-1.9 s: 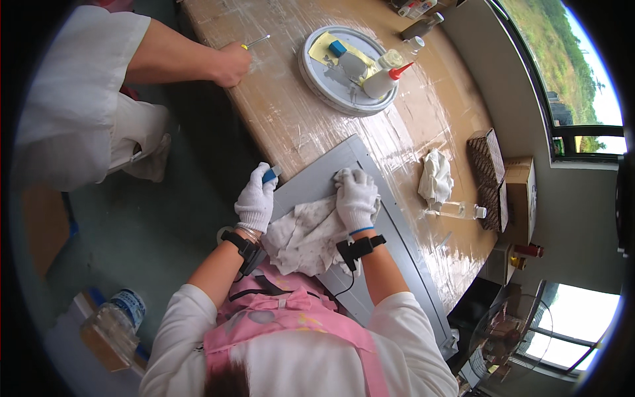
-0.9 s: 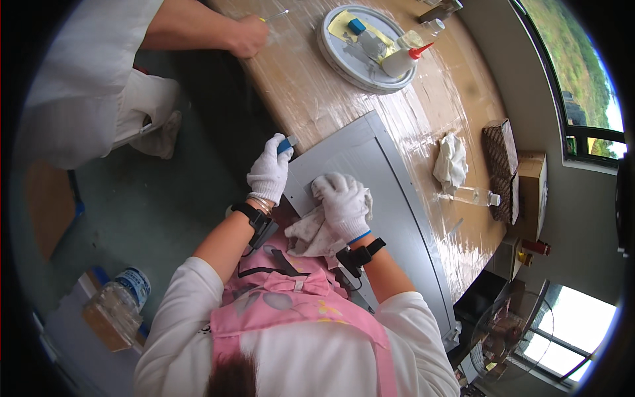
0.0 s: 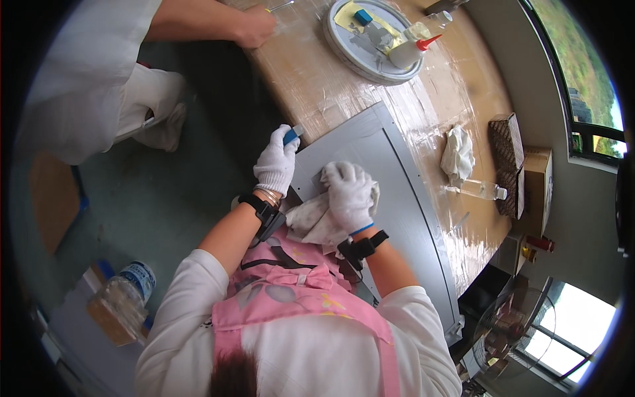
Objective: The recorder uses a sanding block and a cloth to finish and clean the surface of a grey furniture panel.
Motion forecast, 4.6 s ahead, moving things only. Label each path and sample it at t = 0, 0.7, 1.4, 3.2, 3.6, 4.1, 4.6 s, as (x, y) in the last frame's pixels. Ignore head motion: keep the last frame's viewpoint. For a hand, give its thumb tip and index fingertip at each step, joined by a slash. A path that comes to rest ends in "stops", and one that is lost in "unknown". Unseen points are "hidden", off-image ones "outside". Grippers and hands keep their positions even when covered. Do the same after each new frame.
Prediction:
stained white wiping cloth: (317, 216) (335, 184) (329, 182) (321, 180) (355, 202) (459, 244) (464, 225)
blue sanding block: (292, 135) (289, 137) (287, 139) (272, 139) (267, 135) (263, 128) (277, 153)
left hand: (295, 139)/(284, 127) (293, 142)/(283, 128) (290, 146)/(280, 131) (279, 144)/(268, 133) (276, 140)/(263, 130) (270, 133)/(257, 123) (284, 165)/(276, 143)
right hand: (334, 183)/(328, 170) (378, 132)/(383, 126) (361, 130)/(363, 125) (346, 124)/(347, 117) (414, 180)/(420, 175) (502, 257)/(503, 257) (413, 204)/(406, 199)

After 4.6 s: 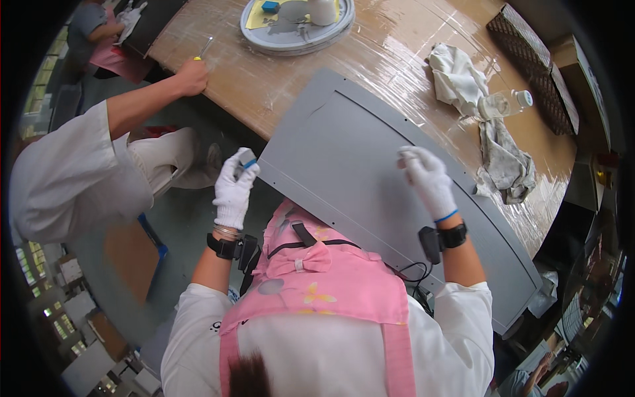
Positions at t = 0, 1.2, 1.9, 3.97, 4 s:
blue sanding block: (248, 160) (307, 188) (293, 173) (321, 195) (323, 196)
left hand: (257, 168)/(247, 152) (257, 194)/(259, 177) (242, 197)/(246, 187) (247, 191)/(252, 183) unknown
right hand: (409, 156)/(403, 153) (315, 177)/(307, 177) (300, 172)/(296, 157) (331, 200)/(328, 183) (333, 202)/(330, 185)

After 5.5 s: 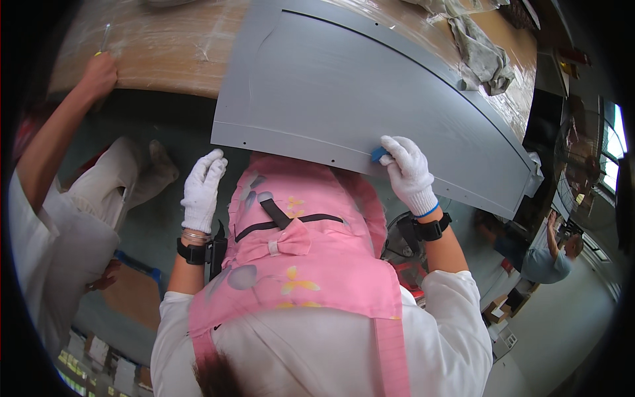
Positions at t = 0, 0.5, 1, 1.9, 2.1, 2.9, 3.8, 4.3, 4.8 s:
blue sanding block: (378, 155) (392, 162) (396, 166) (383, 158) (383, 161) (410, 173) (425, 177) (429, 180) (436, 181)
left hand: (218, 163)/(220, 153) (218, 164)/(220, 155) (218, 164)/(220, 156) (221, 175)/(220, 166) (239, 182)/(237, 172) (255, 189)/(253, 180) (270, 183)/(267, 174) (285, 184)/(283, 175) (308, 191)/(306, 185)
right hand: (386, 160)/(380, 139) (398, 167)/(396, 149) (404, 171)/(403, 152) (394, 163)/(390, 146) (395, 167)/(391, 150) (416, 177)/(416, 160) (429, 181)/(431, 166) (434, 183)/(435, 169) (441, 185)/(444, 172)

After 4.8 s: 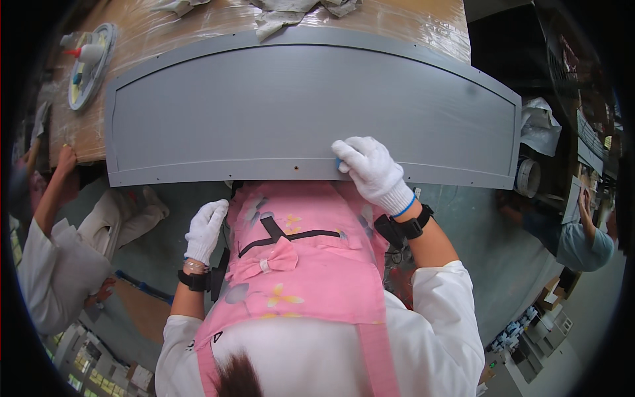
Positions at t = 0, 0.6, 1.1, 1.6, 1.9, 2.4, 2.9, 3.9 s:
blue sanding block: (339, 163) (383, 160) (403, 167) (420, 158) (416, 162) (380, 164) (393, 160) (446, 166)
left hand: (220, 210)/(224, 205) (245, 212)/(246, 212) (252, 209)/(250, 209) (288, 192)/(289, 183) (324, 218)/(321, 208) (310, 216)/(308, 206) (304, 208)/(303, 199) (349, 195)/(346, 186)
right hand: (355, 165)/(341, 147) (395, 165)/(385, 146) (412, 171)/(406, 151) (427, 163)/(425, 145) (422, 163)/(419, 147) (394, 164)/(384, 146) (410, 164)/(396, 144) (454, 170)/(450, 152)

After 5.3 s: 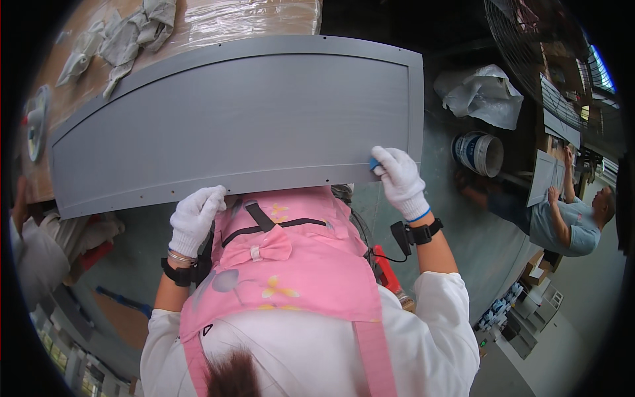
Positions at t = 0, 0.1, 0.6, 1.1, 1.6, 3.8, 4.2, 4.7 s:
blue sanding block: (374, 164) (383, 167) (388, 171) (395, 171) (391, 170) (411, 72) stops
left hand: (217, 196)/(221, 193) (221, 196)/(225, 195) (235, 197)/(239, 200) (241, 198)/(243, 201) (240, 197)/(241, 198) (218, 215)/(223, 218) stops
right hand: (383, 169)/(372, 151) (387, 170)/(378, 153) (396, 175)/(389, 158) (405, 173)/(401, 157) (393, 175)/(403, 153) (413, 73)/(413, 60) stops

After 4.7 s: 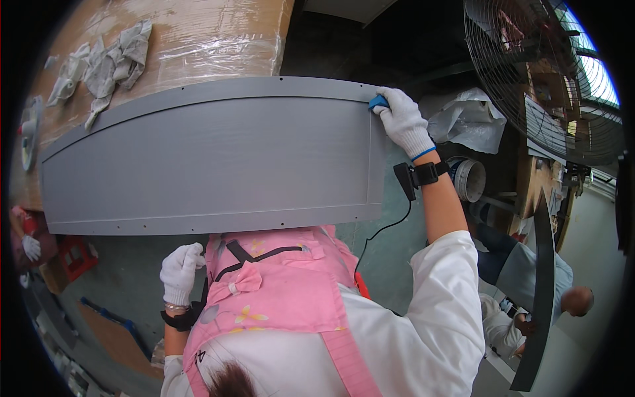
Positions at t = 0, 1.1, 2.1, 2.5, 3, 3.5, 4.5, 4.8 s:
blue sanding block: (378, 102) (380, 207) (373, 210) (387, 207) (380, 206) (389, 203) (371, 100) (365, 101)
left hand: (193, 248)/(198, 249) (190, 232)/(194, 235) (184, 238)/(188, 239) (184, 236)/(189, 238) (185, 237)/(189, 238) (181, 231)/(186, 232) (176, 250)/(183, 249) (174, 250)/(180, 248)
right hand: (379, 104)/(381, 92) (378, 213)/(384, 203) (375, 212)/(378, 206) (387, 210)/(391, 204) (380, 209)/(384, 202) (386, 208)/(396, 197) (374, 102)/(379, 91) (364, 105)/(368, 93)

